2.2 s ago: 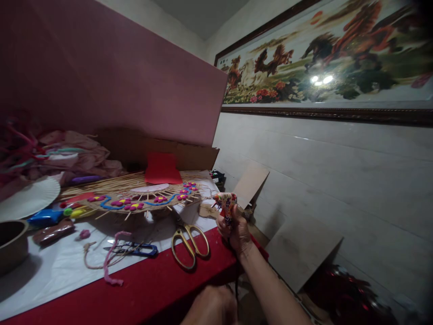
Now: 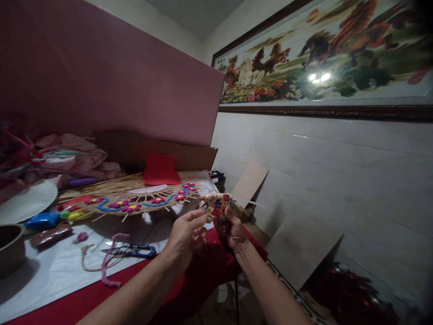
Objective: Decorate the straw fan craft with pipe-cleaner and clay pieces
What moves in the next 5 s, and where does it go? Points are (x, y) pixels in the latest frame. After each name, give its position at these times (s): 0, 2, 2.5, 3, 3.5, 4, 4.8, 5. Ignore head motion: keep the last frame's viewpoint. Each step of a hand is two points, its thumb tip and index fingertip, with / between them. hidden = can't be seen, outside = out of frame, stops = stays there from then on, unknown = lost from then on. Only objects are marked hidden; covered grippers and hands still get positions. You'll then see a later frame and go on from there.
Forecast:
floral-patterned hot glue gun: (218, 204) (221, 201) (222, 199) (221, 200) (226, 190) (224, 199) (244, 211) (244, 217)
left hand: (210, 215)/(204, 212) (211, 242)/(214, 229) (241, 278)/(235, 291) unknown
right hand: (225, 207)/(222, 208) (226, 205)/(222, 206) (225, 204)/(221, 205) (225, 205)/(221, 208) (225, 195)/(222, 197) (220, 204)/(218, 204) (236, 218)/(236, 216) (236, 230)/(232, 225)

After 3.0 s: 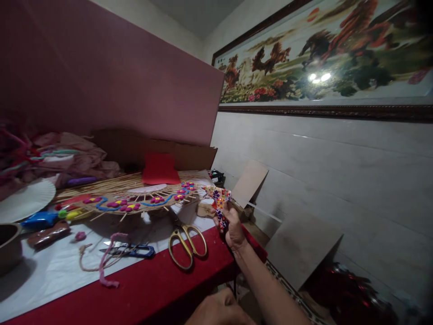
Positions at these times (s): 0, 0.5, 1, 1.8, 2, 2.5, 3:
floral-patterned hot glue gun: (220, 199) (225, 189) (223, 198) (243, 210) (243, 216) (247, 221) (237, 229)
right hand: (224, 204)/(220, 207) (224, 194)/(221, 196) (219, 203)/(217, 203) (235, 217)/(235, 215) (235, 229)/(231, 224) (239, 232)/(232, 232) (232, 242)/(219, 244)

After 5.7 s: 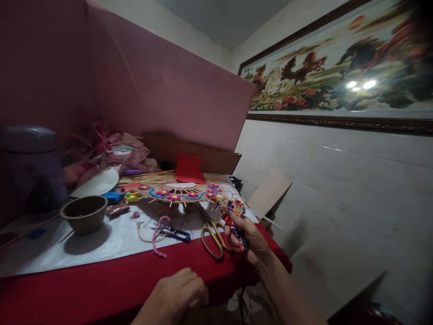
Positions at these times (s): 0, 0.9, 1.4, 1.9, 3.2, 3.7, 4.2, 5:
floral-patterned hot glue gun: (234, 211) (217, 217) (214, 221) (205, 223) (173, 229) (173, 230) (172, 230) (181, 236)
small pink pipe-cleaner flower: (135, 215) (135, 215) (142, 219) (150, 226) (140, 228) (141, 224) stops
left hand: (200, 303)/(199, 316) (126, 218)/(130, 223) (137, 214)/(136, 220) (154, 227)/(152, 225) (146, 230)/(147, 228) (143, 225)/(142, 228) stops
right hand: (232, 213)/(224, 218) (216, 223)/(208, 225) (214, 230)/(205, 232) (200, 233)/(194, 237) (166, 238)/(168, 244) (164, 240)/(167, 245) (161, 245)/(166, 258) (172, 249)/(182, 240)

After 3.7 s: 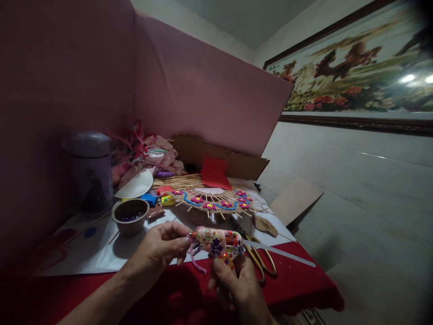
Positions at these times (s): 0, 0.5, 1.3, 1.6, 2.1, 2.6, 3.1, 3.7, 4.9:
floral-patterned hot glue gun: (219, 245) (220, 246) (228, 253) (230, 258) (231, 257) (232, 266) (229, 266) (230, 265) (305, 245)
left hand: (194, 238)/(190, 239) (193, 237)/(188, 239) (192, 239)/(189, 237) (193, 240)/(190, 239) (194, 244)/(191, 242) (196, 248)/(193, 245) (197, 246)/(194, 245) stops
right hand: (216, 258)/(212, 260) (214, 264)/(216, 277) (223, 268)/(225, 255) (222, 274)/(220, 256) (223, 276)/(222, 255) (225, 277)/(226, 244) (222, 279)/(220, 254) (218, 285)/(223, 247) (303, 252)/(305, 232)

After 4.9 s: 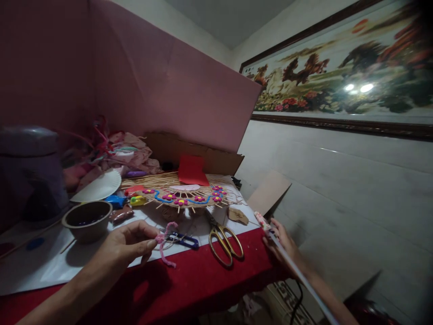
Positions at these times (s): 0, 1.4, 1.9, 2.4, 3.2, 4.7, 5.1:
floral-patterned hot glue gun: (267, 229) (245, 227) (245, 227) (245, 227) hidden hidden hidden
small pink pipe-cleaner flower: (160, 238) (142, 222) (125, 216) (133, 209) (140, 205) (136, 204) (139, 206)
left hand: (162, 239)/(158, 240) (147, 223)/(139, 223) (134, 217)/(125, 221) (140, 207)/(133, 209) (143, 206)/(142, 206) (143, 203)/(136, 203) (145, 205)/(138, 206)
right hand: (265, 235)/(269, 218) (166, 212)/(161, 187) (160, 196)/(156, 182) (165, 192)/(153, 182) (161, 196)/(147, 184) (155, 196)/(143, 187) (154, 201)/(140, 195)

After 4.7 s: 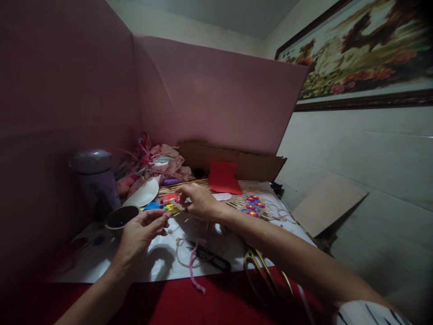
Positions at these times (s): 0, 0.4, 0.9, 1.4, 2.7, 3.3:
left hand: (172, 215)/(167, 214) (175, 216)/(170, 216) (178, 217)/(175, 216) (177, 217)/(175, 216) (176, 215)/(179, 215) (168, 217)/(170, 213)
right hand: (185, 207)/(174, 197) (184, 211)/(172, 204) (182, 212)/(174, 209) (178, 212)/(170, 207) (175, 208)/(168, 201) (173, 214)/(168, 200)

